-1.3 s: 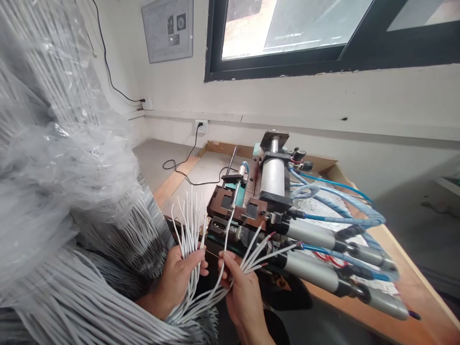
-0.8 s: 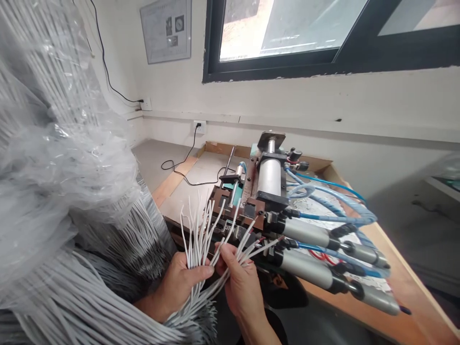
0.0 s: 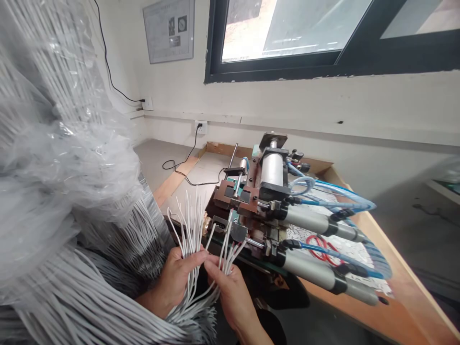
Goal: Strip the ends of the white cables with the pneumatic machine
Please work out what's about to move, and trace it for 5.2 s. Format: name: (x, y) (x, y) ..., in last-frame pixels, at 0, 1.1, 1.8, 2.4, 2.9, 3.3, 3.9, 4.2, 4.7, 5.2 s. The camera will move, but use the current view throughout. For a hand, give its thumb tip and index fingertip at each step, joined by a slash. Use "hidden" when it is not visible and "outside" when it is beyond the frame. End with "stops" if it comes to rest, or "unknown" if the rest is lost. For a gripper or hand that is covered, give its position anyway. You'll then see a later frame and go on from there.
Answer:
bundle of white cables: (192, 278) (196, 270) (196, 268) (195, 270) (189, 272) (192, 266) (194, 270) (201, 267) (200, 270) (197, 270)
left hand: (206, 253)/(206, 251) (209, 244)/(208, 250) (209, 245)/(208, 250) (203, 240)/(202, 242) (204, 243)/(204, 251) (203, 244)/(207, 246) (208, 240)/(208, 243) (213, 238)/(214, 242) (216, 248)/(210, 247) (203, 237)/(206, 244)
right hand: (208, 261)/(203, 257) (225, 239)/(223, 244) (226, 240)/(224, 242) (225, 243)/(221, 244) (213, 290)/(209, 300) (223, 288)/(227, 290) (219, 253)/(212, 253) (229, 244)/(222, 247) (221, 242)/(212, 243) (227, 243)/(223, 244)

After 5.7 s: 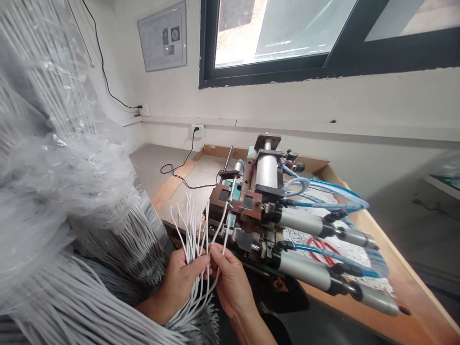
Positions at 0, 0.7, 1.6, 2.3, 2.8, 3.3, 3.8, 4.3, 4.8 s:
bundle of white cables: (198, 280) (196, 283) (194, 283) (194, 283) (191, 281) (184, 290) (194, 306) (188, 321) outside
left hand: (208, 255)/(208, 260) (208, 261)/(206, 262) (202, 254)/(205, 258) (205, 259)/(207, 260) (201, 252)/(203, 255) (200, 257)/(202, 264) (211, 280)/(214, 277) (211, 302)/(210, 299) (212, 337)/(210, 329)
right hand: (214, 246)/(210, 248) (219, 247)/(214, 250) (219, 248)/(216, 249) (221, 251)/(218, 255) (221, 247)/(217, 253) (206, 311)/(202, 331) outside outside outside

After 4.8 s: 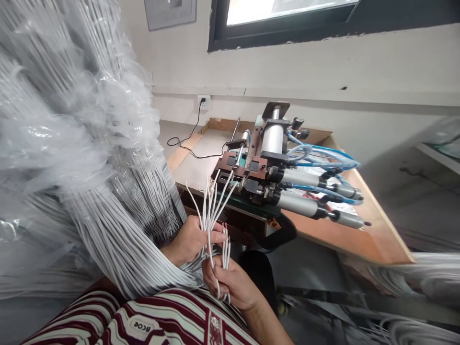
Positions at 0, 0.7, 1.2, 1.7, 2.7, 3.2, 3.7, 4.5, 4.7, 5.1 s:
bundle of white cables: (207, 247) (207, 238) (210, 234) (199, 222) (207, 210) (211, 212) (207, 211) (204, 220) stops
left hand: (228, 237)/(225, 236) (225, 226)/(222, 223) (231, 228)/(225, 215) (208, 203)/(210, 211) (212, 191)/(214, 194) (217, 198)/(217, 202) (213, 194)/(215, 197) (212, 204)/(212, 206) stops
right hand: (218, 269)/(215, 283) (221, 253)/(212, 250) (227, 219)/(225, 229) (236, 212)/(232, 211) (237, 187)/(233, 190) (227, 189)/(221, 194) (235, 186)/(229, 191) (230, 198)/(224, 201) (230, 196)/(225, 203) (230, 193)/(227, 202)

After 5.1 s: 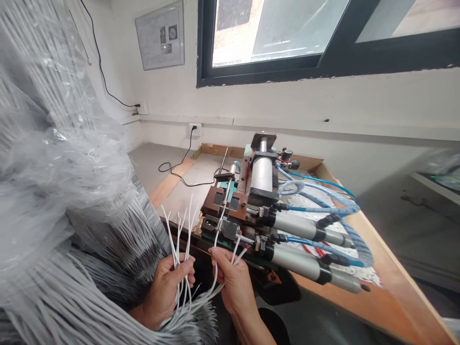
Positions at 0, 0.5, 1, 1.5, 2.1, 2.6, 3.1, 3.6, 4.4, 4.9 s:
bundle of white cables: (183, 286) (181, 280) (177, 273) (181, 266) (183, 275) (191, 283) (185, 271) (186, 276) (183, 274) (193, 278)
left hand: (192, 260)/(193, 261) (192, 243)/(197, 246) (182, 233)/(185, 240) (184, 235)/(188, 237) (189, 244)/(194, 249) (203, 267)/(203, 273) (191, 250)/(197, 247) (197, 255)/(199, 251) (188, 248)/(196, 249) (205, 263)/(206, 283)
right hand: (213, 248)/(212, 256) (202, 299)/(197, 304) (221, 276)/(215, 279) (219, 250)/(212, 254) (222, 283)/(217, 286) (213, 259)/(208, 256) (219, 234)/(211, 238) (218, 233)/(208, 237) (217, 244)/(211, 249) (198, 249)/(195, 253)

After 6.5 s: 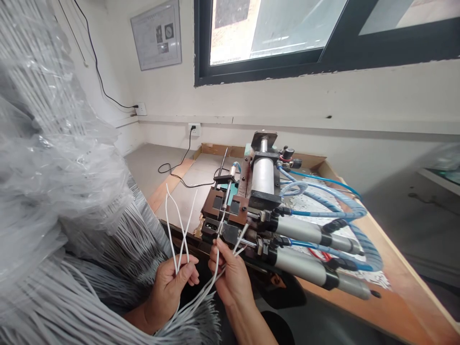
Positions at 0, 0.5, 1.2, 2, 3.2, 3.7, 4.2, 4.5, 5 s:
bundle of white cables: (181, 289) (197, 290) (174, 296) (173, 297) (182, 288) (194, 295) (196, 295) (200, 297) (213, 296)
left hand: (191, 264)/(197, 263) (206, 283)/(210, 291) (183, 250)/(188, 250) (190, 254)/(192, 257) (185, 247)/(189, 243) (203, 270)/(208, 277) (199, 272)/(205, 274) (206, 284)/(211, 290) (219, 318)/(218, 325)
right hand: (217, 238)/(216, 244) (201, 251)/(200, 260) (213, 292)/(206, 288) (205, 287)/(202, 293) (219, 242)/(215, 244) (216, 250)/(211, 254) (220, 249)/(217, 256) (219, 246)/(214, 252) (218, 258)/(217, 250)

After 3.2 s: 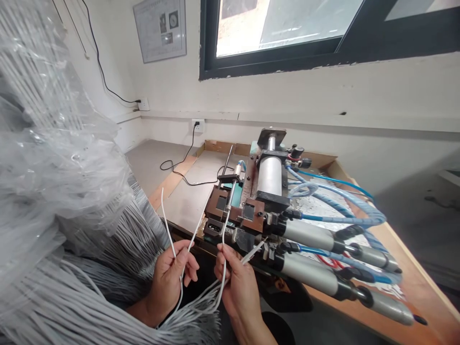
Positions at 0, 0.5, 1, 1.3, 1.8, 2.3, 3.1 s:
bundle of white cables: (183, 291) (196, 299) (197, 299) (202, 301) (215, 300) (216, 296) (195, 320)
left hand: (186, 248)/(191, 244) (205, 273)/(210, 280) (200, 275)/(207, 276) (207, 288)/(213, 293) (221, 323)/(219, 330) (220, 326)/(218, 326) (194, 258)/(203, 260)
right hand: (222, 244)/(218, 246) (219, 253)/(213, 256) (223, 252)/(220, 258) (222, 249)/(216, 254) (221, 261)/(220, 252) (222, 252)/(218, 255) (206, 298)/(204, 314)

